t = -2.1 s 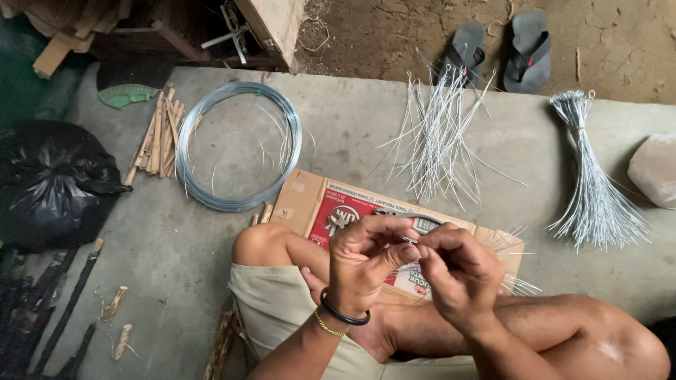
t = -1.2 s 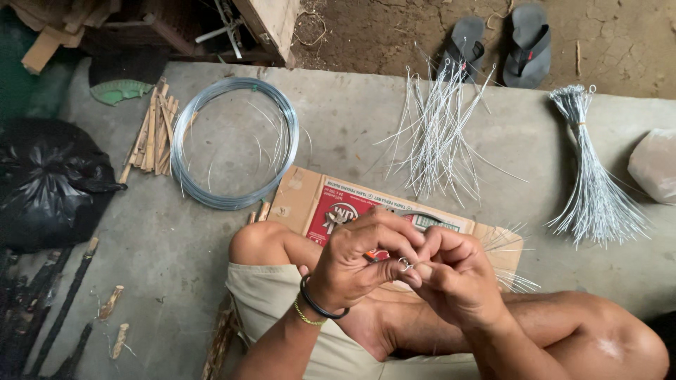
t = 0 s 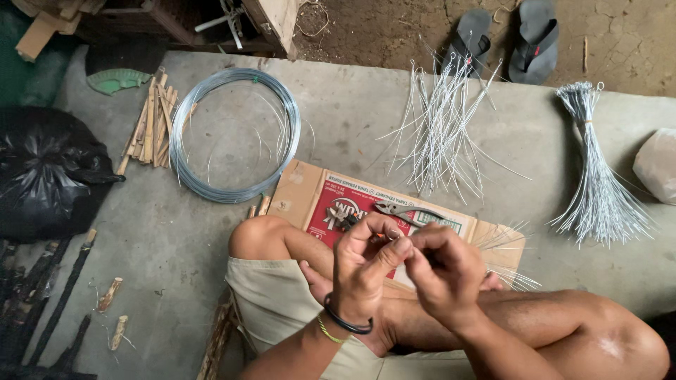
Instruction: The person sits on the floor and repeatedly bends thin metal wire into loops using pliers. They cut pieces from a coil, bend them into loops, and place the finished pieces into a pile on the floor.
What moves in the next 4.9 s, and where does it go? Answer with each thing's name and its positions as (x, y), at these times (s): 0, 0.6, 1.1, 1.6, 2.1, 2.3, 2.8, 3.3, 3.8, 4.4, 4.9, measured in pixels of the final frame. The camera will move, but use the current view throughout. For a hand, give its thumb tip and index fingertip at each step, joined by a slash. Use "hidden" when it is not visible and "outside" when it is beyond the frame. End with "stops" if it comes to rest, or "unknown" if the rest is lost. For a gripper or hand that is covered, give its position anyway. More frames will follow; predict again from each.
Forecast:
grey metal pliers: (406, 212) (406, 212) (406, 212) (406, 212) (406, 212) (406, 212) (406, 212) (406, 212) (406, 212) (406, 212) (391, 214)
thin looped wire piece: (402, 236) (397, 248) (392, 242) (352, 247) (367, 247) (377, 247) (374, 256) (362, 270) (357, 257) (352, 207) (372, 212)
left hand: (401, 245)/(396, 240) (402, 256)/(400, 241) (387, 237)/(383, 236) (335, 244)/(345, 249) (355, 253)/(360, 228) (356, 257)/(372, 240) (358, 272)/(368, 256) (360, 270)/(355, 272) (355, 263)/(357, 266) (331, 224)/(334, 226) (347, 225)/(348, 230)
right hand: (408, 247)/(413, 246) (414, 250)/(416, 250) (391, 243)/(399, 241) (370, 255)/(365, 243) (379, 246)/(381, 247) (385, 248)/(385, 252) (381, 266)/(385, 268) (372, 278)/(378, 276) (374, 263)/(362, 249) (431, 196)/(438, 188) (400, 227)/(407, 218)

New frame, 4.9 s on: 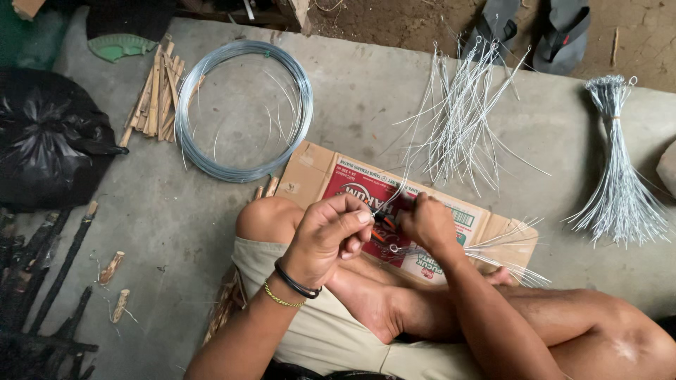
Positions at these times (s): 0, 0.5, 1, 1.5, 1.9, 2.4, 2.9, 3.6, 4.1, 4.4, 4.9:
grey metal pliers: (407, 203) (400, 218) (400, 227) (404, 227) (394, 220) (394, 216) (390, 216) (381, 214) (370, 214) (407, 202) (415, 207)
thin looped wire piece: (391, 201) (390, 220) (409, 211) (410, 207) (408, 191) (403, 190) (379, 210) (378, 193) (368, 185) (386, 193) (381, 206)
left hand: (364, 214)/(363, 219) (377, 225)/(377, 227) (386, 228)/(386, 235) (395, 228)/(387, 231) (383, 219)/(378, 214) (374, 209)/(387, 225) (380, 212)/(380, 217) (363, 215)/(363, 202) (351, 195)/(352, 187) (351, 200)/(355, 186) (376, 196)/(377, 198)
right hand: (410, 213)/(418, 205) (392, 230)/(391, 210) (391, 234)/(394, 211) (400, 233)/(403, 214) (394, 237)/(398, 217) (394, 234)/(395, 217) (387, 231)/(393, 219) (375, 230)/(385, 220) (373, 231)/(383, 223) (405, 213)/(405, 199) (381, 244)/(390, 205)

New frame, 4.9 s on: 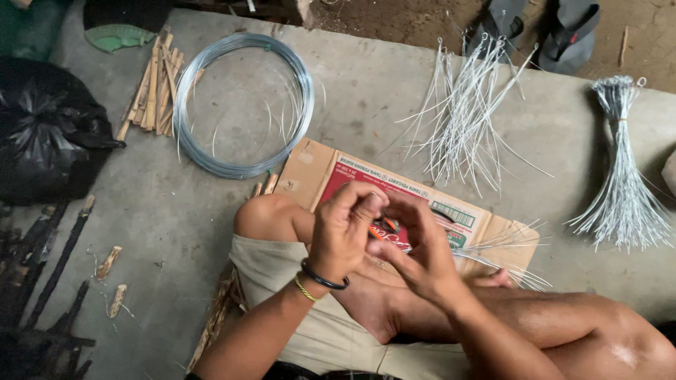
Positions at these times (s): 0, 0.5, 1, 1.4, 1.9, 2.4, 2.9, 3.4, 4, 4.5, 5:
orange and black wire cutters: (380, 225) (380, 225) (380, 225) (380, 225) (380, 225) (380, 225) (358, 207) (336, 210) (338, 204) (352, 204) (345, 204)
thin looped wire piece: (384, 206) (352, 198) (297, 222) (283, 253) (287, 251) (292, 252) (336, 204) (339, 189) (344, 194) (346, 202) (383, 199)
left hand: (379, 195)/(381, 197) (315, 161)/(324, 167) (170, 186)/(173, 188) (149, 256)/(158, 257) (213, 258)/(203, 249) (326, 240)/(327, 238) (328, 215)/(333, 210) (331, 198)/(337, 189) (340, 203)/(346, 192) (344, 204)/(348, 195) (389, 234)/(394, 231)
right hand: (383, 245)/(393, 204) (375, 227)/(368, 214) (361, 237)/(358, 230) (340, 254)/(342, 250) (344, 259)/(342, 252) (354, 233)/(354, 212) (368, 228)/(381, 205) (354, 234)/(354, 223) (354, 228)/(357, 212) (355, 222)/(366, 211) (386, 201)/(377, 196)

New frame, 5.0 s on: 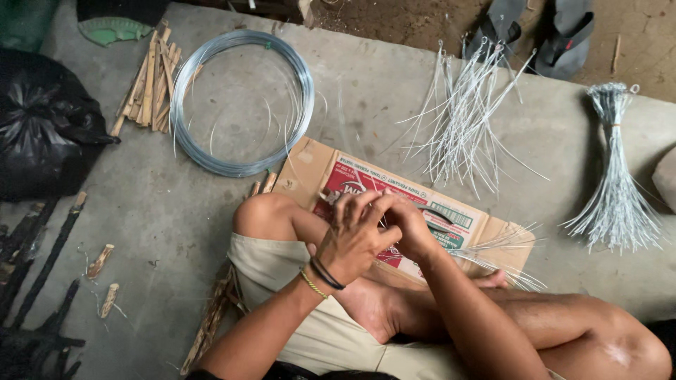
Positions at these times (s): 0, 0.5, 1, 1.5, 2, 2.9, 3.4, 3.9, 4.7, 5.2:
orange and black wire cutters: (332, 198) (332, 198) (332, 198) (332, 198) (332, 198) (331, 214) (490, 280) stops
thin looped wire piece: (380, 201) (414, 158) hidden hidden hidden hidden hidden hidden hidden hidden
thin looped wire piece: hidden hidden hidden hidden (363, 221) (206, 202) (156, 281) (155, 294) (361, 170) (468, 217)
left hand: (387, 235)/(392, 232) (382, 228)/(394, 216) (334, 193)/(333, 184) (383, 238)/(382, 230) (351, 210)/(344, 210) (110, 226)/(118, 229) (50, 269)/(81, 262) (78, 273)/(105, 262) (353, 130)/(371, 126) (457, 223)/(456, 238)
right hand: (383, 202)/(374, 198) (412, 179)/(412, 168) (470, 149)/(490, 137) (409, 249)/(400, 236) (403, 245)/(401, 238) (378, 206)/(380, 199) (345, 215)/(346, 202) (331, 203)/(327, 195) (399, 129)/(394, 132) (489, 216)/(458, 193)

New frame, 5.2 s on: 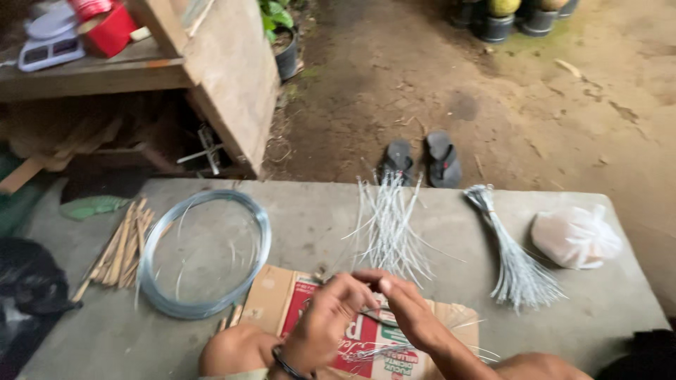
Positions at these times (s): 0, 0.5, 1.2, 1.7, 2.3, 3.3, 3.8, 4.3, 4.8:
thin looped wire piece: (368, 292) (434, 334) (443, 285) (433, 281) (418, 280) (413, 283) (411, 303) (388, 296) (398, 320)
left hand: (357, 296)/(363, 310) (423, 358)/(419, 363) (426, 284)/(432, 262) (428, 296)/(426, 272) (413, 289)/(407, 286) (415, 316)/(412, 294) (416, 305)/(408, 283) (387, 294)/(379, 287) (405, 333)/(406, 317)
right hand: (382, 287)/(358, 279) (466, 286)/(456, 266) (463, 299)/(468, 288) (445, 291)/(449, 280) (419, 306)/(424, 281) (421, 291)/(426, 283) (419, 304)/(415, 301) (394, 302)/(394, 302) (411, 318)/(410, 315)

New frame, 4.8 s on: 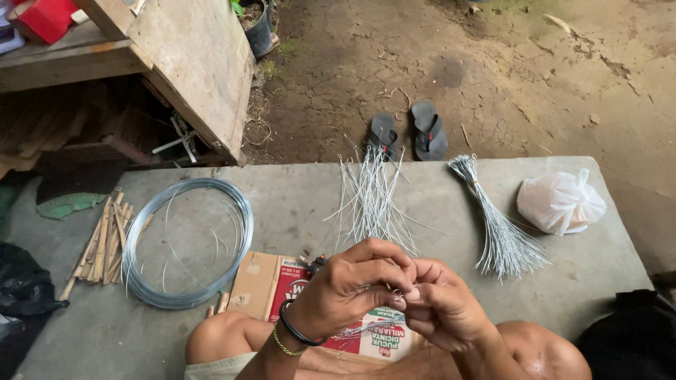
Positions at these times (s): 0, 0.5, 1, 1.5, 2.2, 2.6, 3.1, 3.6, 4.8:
thin looped wire piece: (397, 291) (392, 282) (390, 271) (382, 277) (386, 274) (389, 301) (380, 286) (384, 272) (358, 282)
left hand: (403, 304)/(405, 289) (401, 287)/(389, 278) (379, 276)/(384, 271) (384, 284)/(379, 275) (385, 280)/(381, 276) (393, 308)/(398, 286) (393, 293)/(380, 284) (383, 272)/(379, 269) (349, 284)/(351, 278)
right hand: (412, 289)/(411, 287) (407, 283)/(406, 285) (401, 275)/(401, 274) (395, 273)/(396, 277) (390, 284)/(393, 282) (402, 298)/(403, 296) (396, 286)/(397, 289) (386, 274)/(391, 273) (369, 278)/(363, 268)

